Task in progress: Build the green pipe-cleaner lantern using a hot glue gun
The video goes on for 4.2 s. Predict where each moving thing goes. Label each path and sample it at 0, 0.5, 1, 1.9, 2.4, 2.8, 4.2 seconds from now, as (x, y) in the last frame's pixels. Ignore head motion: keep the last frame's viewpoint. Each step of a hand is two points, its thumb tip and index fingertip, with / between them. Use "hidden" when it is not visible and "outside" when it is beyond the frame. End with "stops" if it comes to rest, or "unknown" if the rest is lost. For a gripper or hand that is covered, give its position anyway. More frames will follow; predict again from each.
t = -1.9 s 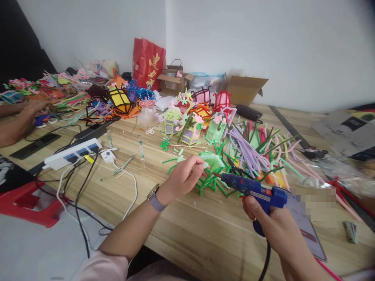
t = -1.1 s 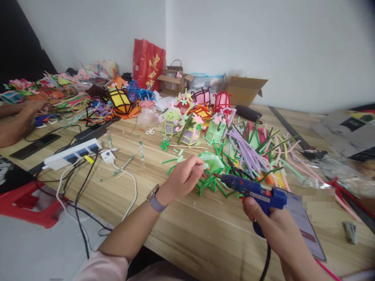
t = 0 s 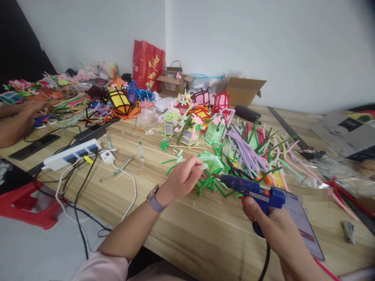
blue hot glue gun: (258, 195) (258, 195) (272, 197) (240, 220) (237, 219) stops
green pipe-cleaner lantern: (212, 170) (212, 170) (212, 170) (212, 170) (212, 170) (201, 164) (201, 166)
short pale green pipe-cleaner piece: (205, 166) (206, 167) (204, 166) (193, 148) (193, 148) (184, 143) (199, 152)
left hand: (203, 166)/(206, 170) (203, 167)/(206, 169) (202, 165)/(205, 170) (193, 147)/(192, 154) (193, 147)/(192, 154) (188, 145)/(185, 152) (198, 154)/(198, 157)
right hand: (241, 197)/(252, 217) (242, 197)/(254, 217) (253, 194)/(260, 217) (229, 217)/(235, 215) (212, 168)/(212, 159) (208, 163)/(211, 163) (206, 166)/(208, 166)

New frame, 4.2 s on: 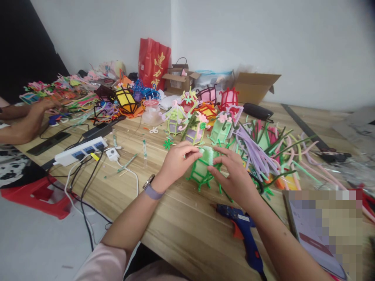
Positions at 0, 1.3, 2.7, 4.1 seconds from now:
green pipe-cleaner lantern: (203, 166) (203, 169) (207, 169) (206, 175)
short pale green pipe-cleaner piece: (202, 151) (206, 154) (211, 152) hidden
left hand: (201, 154)/(200, 157) (203, 154)/(205, 157) (208, 150)/(208, 154) (208, 170)/(207, 157)
right hand: (209, 166)/(211, 167) (208, 168)/(210, 169) (213, 157)/(211, 149) (206, 159)/(201, 160)

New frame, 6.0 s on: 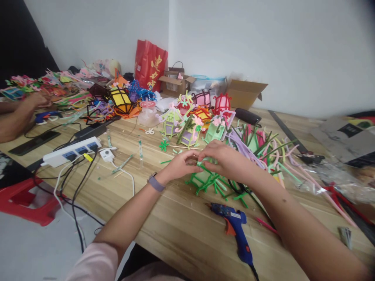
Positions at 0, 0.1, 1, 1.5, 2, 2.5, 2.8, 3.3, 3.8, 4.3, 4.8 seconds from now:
left hand: (206, 173)/(203, 160) (206, 173)/(203, 160) (205, 177)/(205, 167) stops
right hand: (203, 162)/(199, 163) (203, 162)/(199, 163) (206, 168)/(201, 168) stops

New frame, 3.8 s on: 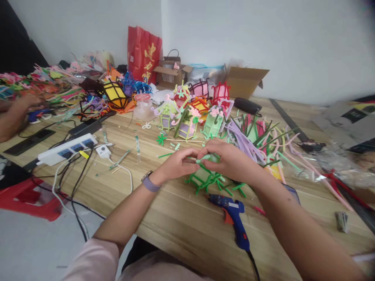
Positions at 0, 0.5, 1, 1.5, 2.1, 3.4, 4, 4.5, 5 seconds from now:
left hand: (200, 168)/(202, 160) (199, 164)/(202, 161) (200, 165)/(202, 161) (202, 166)/(201, 158) (200, 164)/(199, 156) (191, 145)/(191, 146) (193, 143)/(192, 148) (202, 158)/(204, 158) (203, 158)/(205, 160)
right hand: (203, 160)/(198, 161) (203, 160)/(198, 162) (204, 160)/(199, 162) (204, 160)/(199, 162) (202, 160)/(198, 162) (204, 160)/(198, 160) (203, 163)/(197, 156) (211, 162)/(209, 151) (210, 162)/(206, 150)

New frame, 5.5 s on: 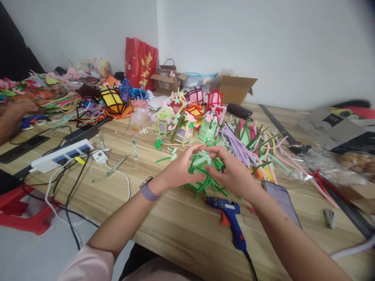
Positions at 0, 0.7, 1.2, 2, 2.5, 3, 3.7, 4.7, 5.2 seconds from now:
blue hot glue gun: (230, 213) (230, 212) (252, 188) (253, 190) (251, 196) (251, 200) stops
green pipe-cleaner lantern: (201, 169) (195, 164) (195, 166) (200, 168) (202, 171) stops
left hand: (205, 177)/(205, 145) (197, 166)/(192, 147) (198, 166)/(193, 150) (203, 171)/(199, 155) (207, 175)/(203, 159) (207, 177)/(204, 160) stops
right hand: (207, 165)/(201, 150) (228, 221)/(234, 226) (253, 199)/(249, 199) (239, 188)/(235, 191) (231, 193)/(232, 197) (231, 196)/(231, 206) (231, 195)/(234, 213) (231, 195)/(232, 201) (231, 196)/(232, 204)

